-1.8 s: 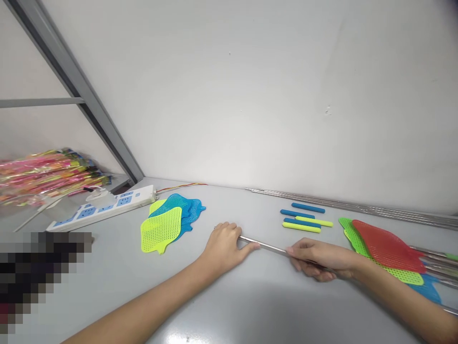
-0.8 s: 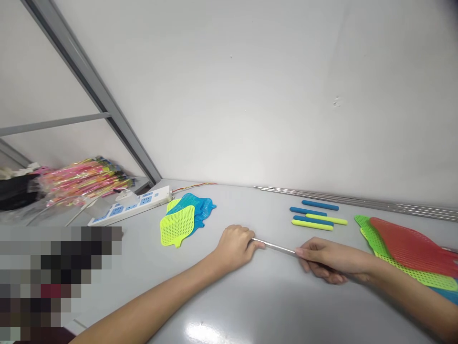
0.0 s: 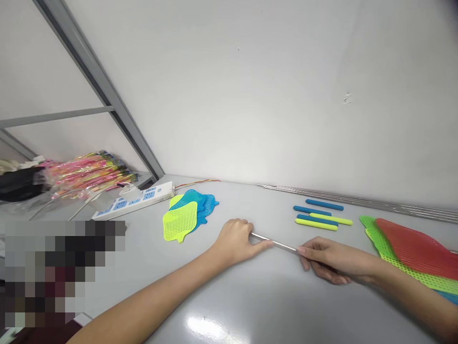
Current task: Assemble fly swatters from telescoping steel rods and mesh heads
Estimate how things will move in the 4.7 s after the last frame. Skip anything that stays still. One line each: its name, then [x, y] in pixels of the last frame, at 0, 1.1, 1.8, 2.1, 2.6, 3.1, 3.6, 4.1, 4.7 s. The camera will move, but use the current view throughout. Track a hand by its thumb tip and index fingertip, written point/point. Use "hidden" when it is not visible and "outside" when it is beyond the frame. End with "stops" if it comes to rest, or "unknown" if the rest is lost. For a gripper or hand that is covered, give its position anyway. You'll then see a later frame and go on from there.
telescoping steel rod: [326, 261] [329, 262] [327, 263] [329, 264] [329, 265] [330, 263] [348, 283] [352, 287] [357, 289]
left hand: [273, 244]/[249, 242] [271, 242]/[252, 246] [269, 241]/[247, 240] [270, 242]/[251, 244] [270, 242]/[255, 242] [251, 224]/[246, 229] [255, 243]/[250, 250] [254, 237]/[251, 243] [253, 245]/[253, 251]
right hand: [300, 247]/[307, 268] [302, 253]/[303, 268] [300, 251]/[301, 266] [301, 255]/[303, 269] [302, 254]/[303, 268] [304, 248]/[305, 265] [316, 269]/[318, 282] [313, 267]/[315, 281] [322, 274]/[322, 286]

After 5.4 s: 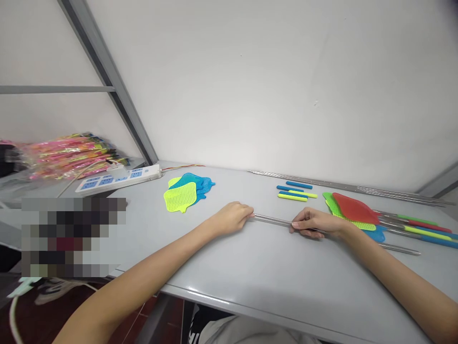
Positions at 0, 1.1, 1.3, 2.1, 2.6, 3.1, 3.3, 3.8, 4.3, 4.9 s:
telescoping steel rod: [313, 229] [315, 232] [316, 235] [316, 235] [314, 233] [315, 233] [316, 235] [314, 232] [315, 230] [320, 245]
right hand: [295, 226]/[294, 235] [295, 228]/[301, 239] [295, 230]/[300, 241] [290, 225]/[290, 236] [291, 220]/[289, 234] [293, 220]/[292, 235] [295, 224]/[295, 236] [300, 225]/[302, 239] [298, 224]/[301, 238] [297, 239]/[305, 249]

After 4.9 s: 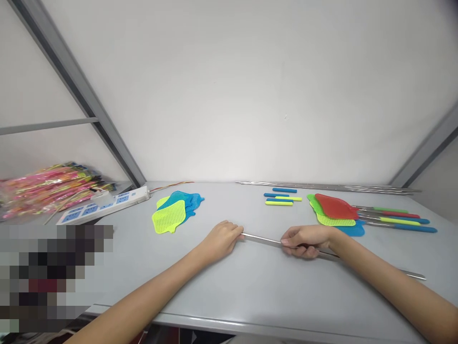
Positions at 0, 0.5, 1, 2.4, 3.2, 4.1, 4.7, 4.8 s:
telescoping steel rod: [306, 248] [306, 248] [307, 250] [301, 249] [296, 245] [291, 237] [288, 242] [286, 244]
left hand: [243, 235]/[238, 241] [245, 238]/[239, 243] [244, 239]/[240, 244] [247, 239]/[238, 246] [246, 235]/[237, 244] [238, 227]/[230, 238] [250, 239]/[246, 239] [254, 243]/[244, 241]
right hand: [285, 245]/[294, 254] [284, 245]/[294, 250] [283, 245]/[294, 251] [276, 242]/[276, 257] [277, 239]/[277, 251] [287, 235]/[293, 249] [280, 237]/[287, 252] [276, 240]/[284, 254]

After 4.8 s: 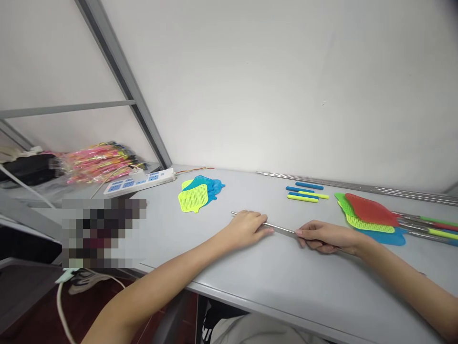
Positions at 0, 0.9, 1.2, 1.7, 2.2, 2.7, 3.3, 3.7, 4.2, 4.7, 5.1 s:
telescoping steel rod: [309, 238] [304, 249] [303, 249] [304, 249] [305, 248] [305, 247] [296, 233] [297, 234] stops
left hand: [275, 232]/[263, 229] [283, 235]/[259, 241] [283, 235]/[259, 242] [284, 234]/[261, 243] [281, 235]/[264, 243] [282, 233]/[262, 240] [266, 218]/[248, 219] [267, 221]/[246, 225] [268, 223]/[247, 228] [271, 224]/[252, 231] [269, 227]/[256, 233]
right hand: [299, 233]/[305, 247] [288, 236]/[295, 253] [287, 237]/[296, 253] [288, 239]/[298, 253] [287, 238]/[297, 254] [287, 235]/[293, 253] [293, 229]/[292, 242] [294, 232]/[294, 245] [295, 233]/[293, 246] stops

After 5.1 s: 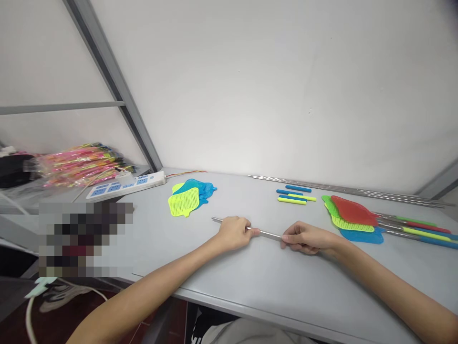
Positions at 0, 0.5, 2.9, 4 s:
telescoping steel rod: [287, 239] [286, 237] [286, 235] [295, 231]
left hand: [259, 230]/[247, 236] [261, 227]/[251, 228] [252, 192]/[256, 176] [264, 209]/[253, 220]
right hand: [284, 239]/[285, 250] [284, 236]/[283, 247] [285, 231]/[283, 244] [280, 224]/[279, 236]

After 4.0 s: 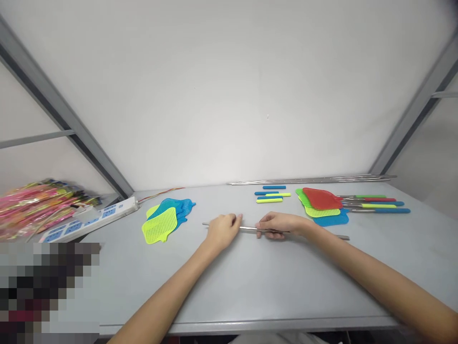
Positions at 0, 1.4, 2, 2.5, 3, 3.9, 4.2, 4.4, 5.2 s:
telescoping steel rod: [273, 231] [281, 227] [278, 227] [276, 221] [276, 213] [283, 211] [284, 216] [284, 223] [287, 230]
left hand: [242, 216]/[235, 230] [254, 227]/[238, 239] [253, 227]/[239, 240] [252, 225]/[245, 240] [248, 223]/[247, 231] [250, 230]/[248, 242] [266, 245]/[263, 261] [272, 248]/[266, 260] [277, 257]/[265, 269]
right hand: [258, 228]/[260, 240] [255, 222]/[261, 238] [256, 223]/[262, 237] [254, 222]/[262, 234] [259, 212]/[269, 221] [280, 199]/[287, 211] [282, 198]/[286, 212] [285, 199]/[289, 215] [289, 208]/[293, 226]

